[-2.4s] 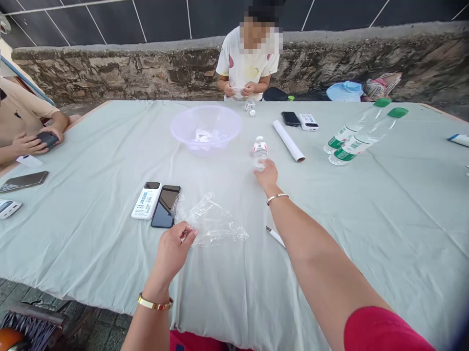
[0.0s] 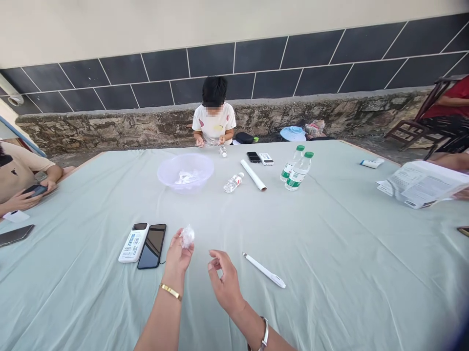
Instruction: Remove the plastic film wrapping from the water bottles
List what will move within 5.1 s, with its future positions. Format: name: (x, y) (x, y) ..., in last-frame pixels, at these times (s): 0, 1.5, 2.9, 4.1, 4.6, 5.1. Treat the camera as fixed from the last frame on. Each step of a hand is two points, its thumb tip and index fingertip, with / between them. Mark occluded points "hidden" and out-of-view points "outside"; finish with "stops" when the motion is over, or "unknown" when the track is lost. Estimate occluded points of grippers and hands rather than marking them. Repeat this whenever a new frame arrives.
left hand: (187, 236)/(184, 231) (207, 281)/(208, 284) stops
right hand: (212, 267)/(207, 255) (259, 266)/(258, 255) (260, 263)/(260, 249) stops

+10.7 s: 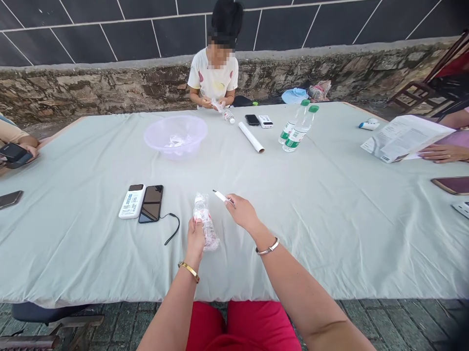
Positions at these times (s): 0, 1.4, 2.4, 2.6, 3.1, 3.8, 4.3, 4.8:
small water bottle with red label: (205, 222) (211, 215) (218, 217) (224, 210) (225, 212) (220, 230) (228, 235) (238, 217)
clear plastic film: (206, 223) (208, 208) (207, 210) (208, 209) (212, 211) (192, 227) (184, 226) (201, 221)
white utility knife: (225, 199) (254, 212) stops
right hand: (226, 201)/(223, 200) (210, 222)/(212, 209) (210, 220)/(215, 214) (211, 217)/(223, 207) (225, 208)/(224, 208) (230, 218)/(217, 219) (229, 224)/(220, 225) (236, 221)/(232, 204)

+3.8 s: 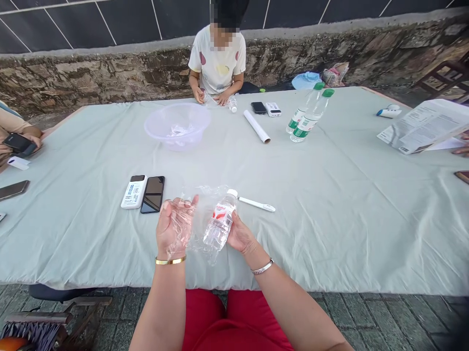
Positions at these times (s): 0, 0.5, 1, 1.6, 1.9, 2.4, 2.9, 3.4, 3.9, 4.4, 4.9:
small water bottle with red label: (221, 222) (228, 228) (241, 211) (224, 233) (224, 214) (218, 199) (222, 182) (239, 144) (237, 138) stops
clear plastic film: (192, 218) (184, 218) (203, 214) (203, 212) (200, 228) (187, 206) (191, 201) (197, 203) (199, 198) (177, 125) (177, 131)
left hand: (170, 201)/(177, 215) (134, 201)/(141, 213) (178, 226)/(176, 229) (205, 201)/(204, 198) (203, 213)/(208, 223) (183, 201)/(179, 194) (189, 199)/(184, 188) (192, 193)/(194, 192) (191, 186)/(197, 193) (169, 118)/(183, 125) (208, 200)/(208, 203)
right hand: (232, 210)/(219, 211) (231, 216)/(222, 217) (238, 213)/(234, 196) (230, 258)/(212, 225) (218, 226)/(215, 201) (212, 206)/(216, 186) (215, 187)/(224, 172) (231, 145)/(246, 137) (218, 186)/(222, 174) (211, 212)/(206, 202) (209, 210)/(203, 211)

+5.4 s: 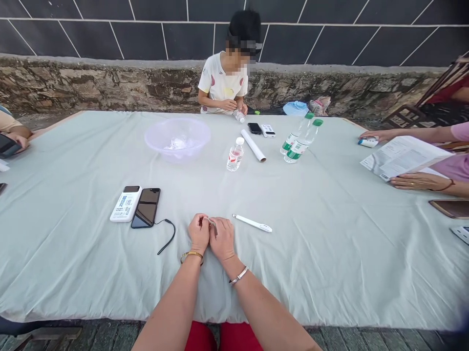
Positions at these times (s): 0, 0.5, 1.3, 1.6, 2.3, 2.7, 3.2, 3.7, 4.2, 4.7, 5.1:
small water bottle with red label: (239, 115) (239, 115) (239, 115) (239, 115) (214, 159) (213, 179) (209, 236) (209, 237) (209, 238) (211, 238) (213, 232)
clear plastic film: hidden hidden (215, 120) (215, 120) (213, 159) (212, 178) (210, 240) (210, 240) (211, 240) (212, 242) (212, 228)
white utility knife: (253, 223) (261, 230) (276, 236) (276, 236) (276, 236) (276, 236) (275, 239) (228, 213) (256, 272) (254, 228) (258, 232)
left hand: (205, 217)/(207, 218) (207, 219)/(210, 219) (208, 219)/(210, 219) (206, 218)/(209, 219) (203, 223)/(206, 224) (198, 214)/(198, 211) (205, 223)/(210, 224) unknown
right hand: (215, 224)/(208, 219) (264, 237)/(262, 226) (231, 236)/(230, 222) (232, 236)/(232, 222) (209, 170)/(225, 163) (216, 190)/(226, 184) (273, 228)/(283, 228) (230, 215)/(223, 212) (251, 263)/(242, 266) (244, 228)/(243, 218) (210, 233)/(220, 217)

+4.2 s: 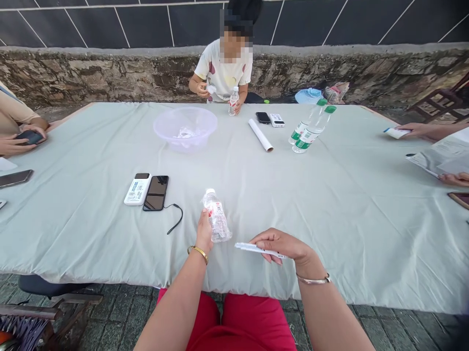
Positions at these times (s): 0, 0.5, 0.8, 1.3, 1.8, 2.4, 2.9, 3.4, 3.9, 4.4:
small water bottle with red label: (216, 216) (218, 214) (222, 206) (224, 213) (238, 197) hidden hidden (246, 217) (253, 222) (252, 243)
clear plastic film: (218, 218) (219, 219) (219, 206) (217, 206) (214, 203) (210, 210) (202, 216) (200, 205) (209, 212) (223, 216)
white utility knife: (259, 251) (258, 214) (262, 217) stops
right hand: (255, 243)/(246, 247) (249, 214)/(248, 205) (216, 217)/(226, 203) (225, 213)/(219, 211) (219, 212)/(239, 201) (241, 206)/(227, 206) (235, 225)/(223, 224) (241, 240)/(227, 223) (249, 253)/(227, 222) (259, 279)/(222, 247)

